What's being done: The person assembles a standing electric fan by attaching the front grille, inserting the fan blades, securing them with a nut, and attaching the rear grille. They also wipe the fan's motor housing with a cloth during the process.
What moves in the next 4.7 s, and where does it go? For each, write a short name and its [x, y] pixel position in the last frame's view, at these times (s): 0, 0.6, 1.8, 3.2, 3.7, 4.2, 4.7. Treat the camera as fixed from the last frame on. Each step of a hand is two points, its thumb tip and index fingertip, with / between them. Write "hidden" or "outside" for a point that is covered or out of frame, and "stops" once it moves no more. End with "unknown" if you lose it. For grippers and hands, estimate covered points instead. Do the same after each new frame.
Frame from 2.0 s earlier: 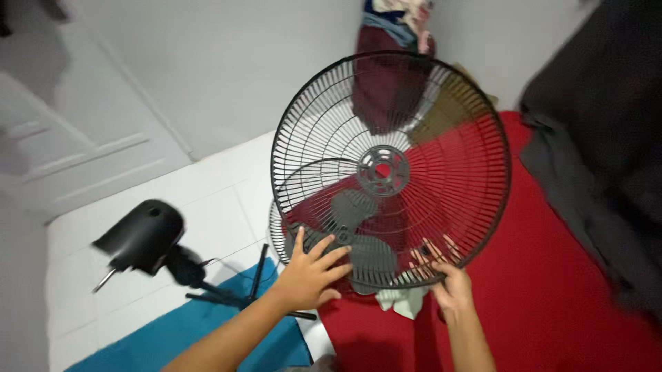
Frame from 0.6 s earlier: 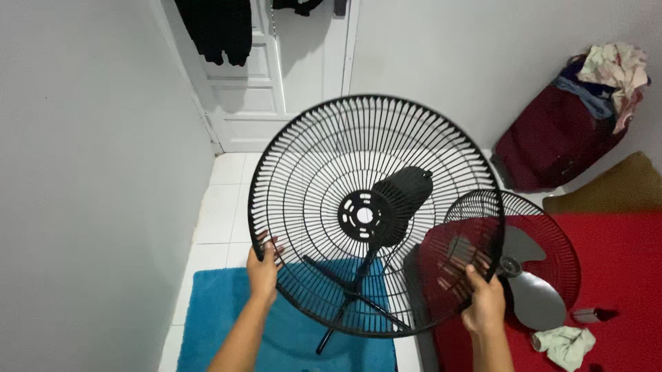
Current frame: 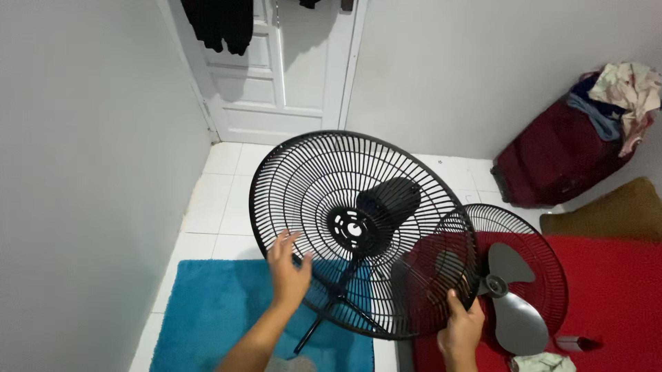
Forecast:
black rear fan grille with slotted hub: [354, 228] [360, 225] [365, 228] [376, 220] stops
left hand: [310, 255]/[298, 233] [351, 254]/[348, 224] [356, 250]/[354, 218] [372, 245]/[372, 215] [364, 229]/[369, 219] [381, 221]/[371, 215] [379, 220]/[367, 216]
right hand: [452, 290]/[452, 279] [442, 303]/[448, 292] [446, 306]/[460, 295] [470, 285]/[481, 277] [463, 283]/[476, 282] [450, 277]/[476, 276] [420, 255]/[475, 243]

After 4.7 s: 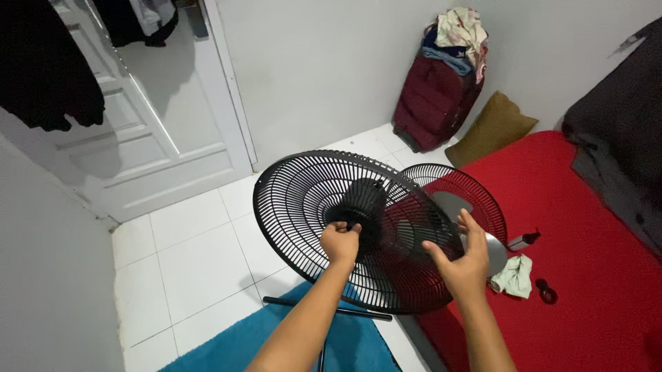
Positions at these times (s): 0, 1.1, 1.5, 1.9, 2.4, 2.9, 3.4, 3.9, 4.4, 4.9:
left hand: [359, 227]/[345, 228] [355, 228]/[343, 228] [354, 233]/[344, 226] [357, 237]/[343, 225] [399, 230]/[369, 208] [614, 312]/[634, 284] [583, 294]/[591, 267] [535, 267]/[535, 245] [523, 266]/[521, 246] [544, 272]/[538, 252]
right hand: [425, 244]/[464, 211] [440, 253]/[461, 232] [439, 263]/[470, 239] [432, 262]/[460, 236] [470, 269]/[495, 234] [619, 332]/[644, 311] [644, 342]/outside [576, 306]/[588, 297] [549, 294]/[559, 282] [548, 290]/[555, 278]

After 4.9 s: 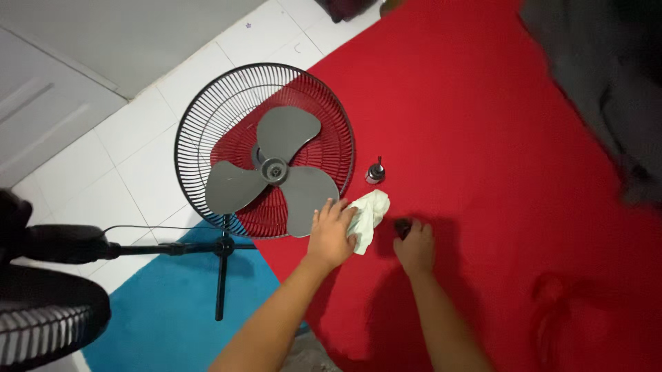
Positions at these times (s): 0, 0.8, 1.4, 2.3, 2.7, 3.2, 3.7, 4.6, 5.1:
black rear fan grille with slotted hub: [46, 316] [46, 316] [46, 316] [54, 246] [117, 237] [138, 241] [134, 239] [112, 243] [95, 243]
black plastic ring nut: [404, 229] [118, 250] outside [80, 261] [76, 287] [21, 311] [75, 291] [80, 249] [85, 242]
left hand: [353, 238]/[354, 209] [25, 344]/[1, 290] outside [2, 246]/[34, 256] [65, 240]/[93, 239] [96, 231]/[108, 241] [97, 237]/[107, 240] [60, 241]/[89, 243] [38, 238]/[68, 247]
right hand: [398, 240]/[415, 222] [84, 291]/[78, 247] outside [42, 288]/[64, 254] [30, 305]/[62, 277] outside [34, 302]/[60, 293] [53, 252]/[73, 263] [59, 246]/[77, 250]

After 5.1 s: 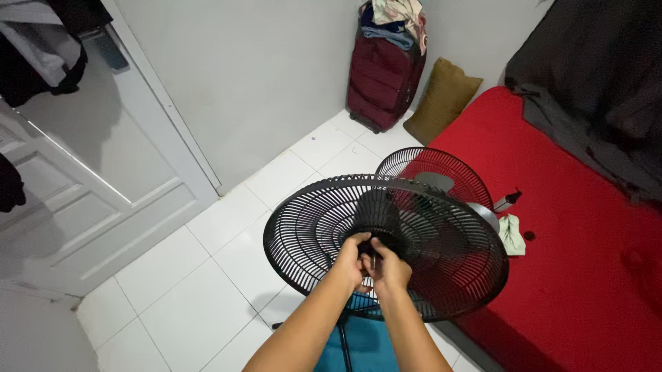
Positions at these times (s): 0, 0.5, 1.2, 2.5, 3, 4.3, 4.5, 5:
right hand: [375, 242]/[377, 248] [385, 239]/[375, 255] [379, 239]/[377, 251] [374, 238]/[372, 263] [387, 252]/[363, 257] [374, 239]/[372, 250] [389, 241]/[370, 243] [380, 238]/[381, 252]

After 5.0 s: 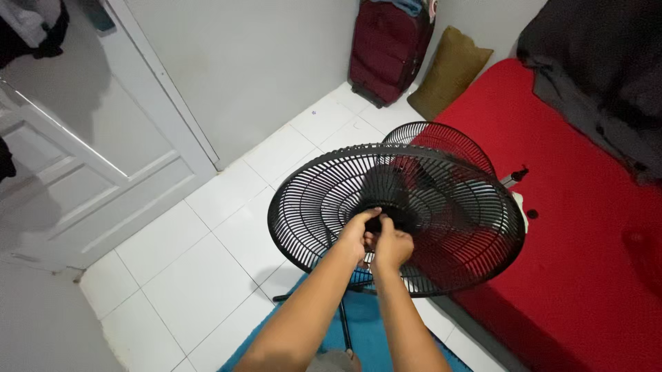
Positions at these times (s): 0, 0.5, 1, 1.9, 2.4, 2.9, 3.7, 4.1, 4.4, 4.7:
right hand: [385, 216]/[385, 230] [387, 217]/[389, 230] [396, 221]/[377, 224] [390, 216]/[382, 222] [394, 216]/[378, 216] [383, 210]/[378, 224] [389, 211]/[381, 221] [397, 212]/[382, 215] [392, 213]/[380, 218] [396, 214]/[383, 214]

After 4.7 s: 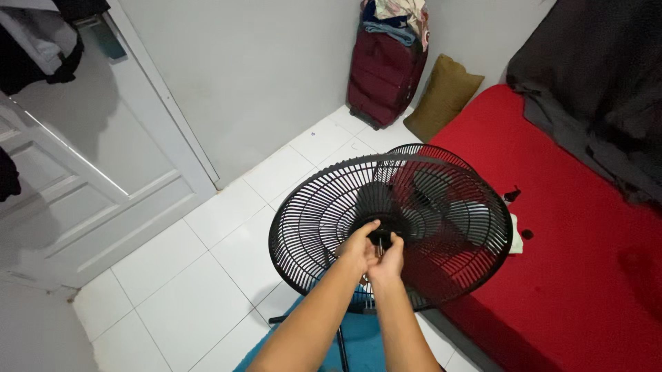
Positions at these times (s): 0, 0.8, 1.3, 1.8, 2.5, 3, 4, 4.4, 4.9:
left hand: [378, 221]/[368, 237] [377, 221]/[370, 241] [375, 221]/[351, 251] [376, 221]/[361, 246] [380, 220]/[371, 240] [377, 218]/[346, 249] [375, 220]/[376, 238] [376, 221]/[373, 240] [379, 224]/[371, 242]
right hand: [394, 231]/[381, 231] [368, 236]/[393, 235] [374, 230]/[382, 246] [369, 244]/[384, 233] [368, 231]/[388, 240] [373, 226]/[385, 242] [363, 236]/[388, 239] stops

